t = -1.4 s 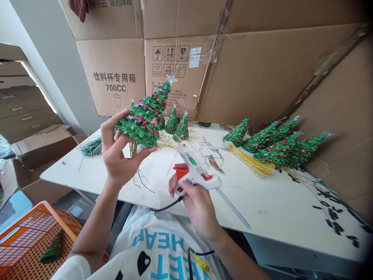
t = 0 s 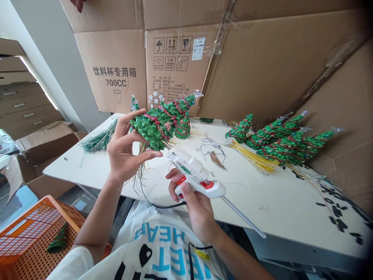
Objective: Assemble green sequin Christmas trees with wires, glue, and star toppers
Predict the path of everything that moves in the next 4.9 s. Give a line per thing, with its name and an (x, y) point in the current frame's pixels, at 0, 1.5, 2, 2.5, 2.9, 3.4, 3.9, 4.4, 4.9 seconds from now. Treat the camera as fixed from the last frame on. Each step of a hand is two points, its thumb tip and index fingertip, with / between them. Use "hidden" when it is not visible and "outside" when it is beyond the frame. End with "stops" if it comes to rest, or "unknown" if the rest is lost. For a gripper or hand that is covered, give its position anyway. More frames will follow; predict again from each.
green Christmas tree with red garland and star: (164, 121) (160, 121) (175, 131) (202, 153) (204, 156) (202, 157) stops
white hot glue gun: (194, 174) (172, 170) (169, 173) (172, 172) stops
left hand: (164, 157)/(150, 146) (162, 148)/(150, 142) (178, 162)/(164, 151) (202, 192)/(190, 174) (194, 179)/(194, 176) (188, 168)/(189, 174) (187, 166)/(190, 170) (186, 165)/(190, 171) (187, 166)/(189, 173)
right hand: (184, 182)/(172, 182) (171, 176)/(175, 175) (174, 169)/(178, 167) (206, 163)/(197, 146) (206, 168)/(198, 147) (204, 171)/(201, 159) (201, 172)/(200, 163) (200, 172)/(194, 158) (199, 174)/(195, 160)

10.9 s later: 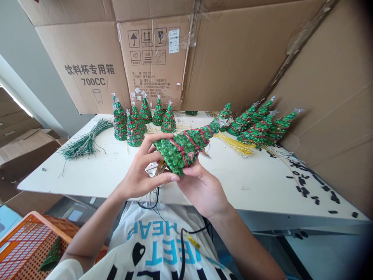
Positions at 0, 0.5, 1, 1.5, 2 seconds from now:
green Christmas tree with red garland and star: (185, 147) (186, 146) (188, 145) (193, 135) (197, 131)
left hand: (180, 180)/(172, 171) (180, 181)/(175, 169) (182, 180)/(177, 165) (178, 168)/(156, 147) (183, 140)/(173, 120)
right hand: (181, 166)/(177, 140) (181, 168)/(183, 147) (182, 167)/(182, 139) (195, 144)/(195, 137) (189, 149)/(201, 128)

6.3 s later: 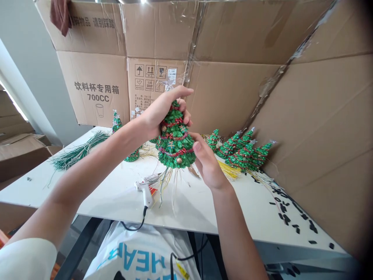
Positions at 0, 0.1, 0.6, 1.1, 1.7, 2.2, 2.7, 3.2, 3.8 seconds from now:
green Christmas tree with red garland and star: (175, 136) (177, 139) (174, 140) (171, 144) (172, 144) (179, 140) (174, 140) (176, 142) (181, 142)
left hand: (194, 88)/(184, 104) (194, 87)/(186, 108) (192, 81)/(177, 107) (178, 71)/(162, 112) (179, 73)/(179, 111) (179, 93)/(194, 108) (172, 94)/(170, 111) (180, 79)/(175, 114) (182, 92)/(189, 115)
right hand: (195, 140)/(180, 133) (195, 142)/(178, 134) (198, 151)/(182, 141) (190, 179)/(180, 148) (181, 184)/(186, 155) (173, 169)/(202, 149) (170, 170)/(200, 148) (172, 174)/(192, 152) (173, 170)/(205, 152)

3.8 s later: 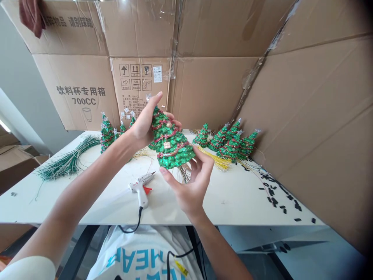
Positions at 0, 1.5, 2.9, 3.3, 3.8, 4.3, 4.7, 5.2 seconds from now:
green Christmas tree with red garland and star: (167, 140) (151, 149) (182, 147) (183, 147) (192, 147) (197, 146) (191, 145) (185, 141)
yellow and white wire strand: hidden hidden hidden (163, 203) (141, 186) (144, 172) (117, 172) (82, 167)
left hand: (163, 90)/(173, 113) (129, 87)/(145, 117) (178, 184)/(177, 190) (158, 179)/(158, 178) (112, 162)/(109, 162) (140, 173)/(128, 159) (109, 163)/(103, 162) (46, 148)/(41, 147)
right hand: (162, 168)/(192, 147) (165, 186)/(175, 151) (199, 145)/(182, 145) (195, 145)/(186, 146) (199, 145)/(195, 146) (202, 145)/(200, 144) (198, 146)/(197, 146) (174, 160)/(188, 149)

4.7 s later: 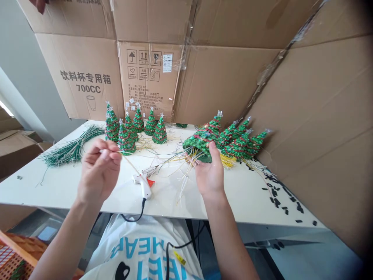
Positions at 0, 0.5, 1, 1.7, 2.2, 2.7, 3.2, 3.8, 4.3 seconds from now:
green Christmas tree with red garland and star: (203, 140) (198, 136) (179, 142) (178, 144) (173, 147) (162, 153) (160, 152) (161, 150) (164, 148)
yellow and white wire strand: (129, 162) (93, 154) (127, 159) (126, 176) (121, 164) (115, 154) (92, 152) (98, 215) (113, 218)
left hand: (122, 152)/(114, 151) (57, 132)/(52, 131) (117, 155)/(123, 133) (112, 144)/(124, 141) (105, 145)/(127, 163) (123, 154)/(131, 158) (141, 161)/(130, 157) (151, 172)/(147, 169) (149, 176)/(147, 169)
right hand: (211, 141)/(209, 142) (186, 154)/(199, 144) (181, 168)/(180, 147) (190, 173)/(178, 153) (178, 174)/(175, 151) (162, 183)/(165, 154) (157, 181)/(164, 155) (157, 176)/(166, 155) (157, 176)/(170, 152)

